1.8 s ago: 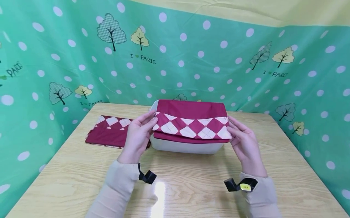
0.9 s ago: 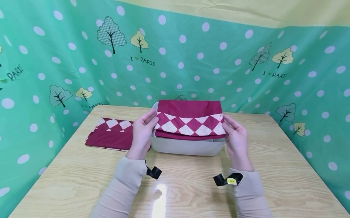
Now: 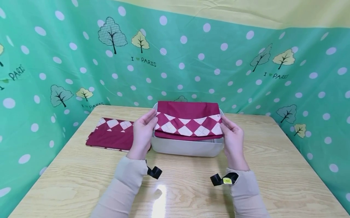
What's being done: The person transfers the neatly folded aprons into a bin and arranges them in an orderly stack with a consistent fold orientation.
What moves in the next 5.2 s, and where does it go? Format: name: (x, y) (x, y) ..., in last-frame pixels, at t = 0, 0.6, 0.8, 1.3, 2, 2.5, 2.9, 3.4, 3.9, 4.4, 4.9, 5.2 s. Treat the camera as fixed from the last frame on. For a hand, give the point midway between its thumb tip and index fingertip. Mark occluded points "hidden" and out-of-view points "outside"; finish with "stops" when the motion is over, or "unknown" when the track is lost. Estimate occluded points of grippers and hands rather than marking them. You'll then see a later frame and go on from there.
folded maroon apron with white diamonds: (188, 121) (188, 125) (185, 131) stops
left hand: (153, 113) (154, 111) (153, 111) (153, 111) (149, 109) (142, 105) (140, 105) (137, 106) (128, 107) (115, 113) (109, 118) (104, 120)
right hand: (221, 119) (220, 119) (219, 118) (219, 119) (218, 119) (214, 118) (207, 121) (197, 126) (186, 131) (173, 138) (163, 142) (159, 144)

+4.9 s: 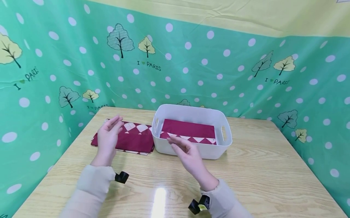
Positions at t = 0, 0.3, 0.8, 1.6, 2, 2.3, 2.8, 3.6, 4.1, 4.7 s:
left hand: (116, 118) (111, 120) (105, 120) (97, 125) (93, 133) (93, 135) (97, 137) (97, 139) (94, 143) (91, 147)
right hand: (168, 142) (164, 144) (152, 151) (144, 158) stops

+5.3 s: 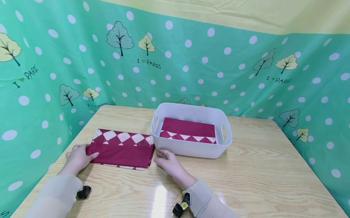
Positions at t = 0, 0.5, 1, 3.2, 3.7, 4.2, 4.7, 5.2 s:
folded maroon apron with white diamonds: (120, 148) (119, 152) (117, 157) (117, 168) (117, 169) (118, 168) (118, 165) (119, 160)
left hand: (88, 150) (85, 154) (82, 158) (86, 157) (88, 160) (87, 156) (86, 151) (86, 147)
right hand: (153, 155) (153, 157) (151, 160) (149, 164) (150, 162) (147, 163) (149, 161) (152, 157)

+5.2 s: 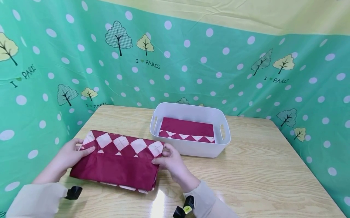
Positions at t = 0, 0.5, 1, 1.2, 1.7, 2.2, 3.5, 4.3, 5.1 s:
folded maroon apron with white diamonds: (119, 160) (122, 153) (128, 149) (131, 148) (136, 144) (146, 139) (169, 128) (178, 125) (186, 119)
left hand: (85, 147) (87, 141) (93, 137) (95, 137) (100, 134) (110, 128) (132, 119) (141, 115) (150, 109)
right hand: (151, 156) (157, 149) (164, 142) (166, 141) (173, 135) (183, 129) (206, 120) (213, 117) (220, 111)

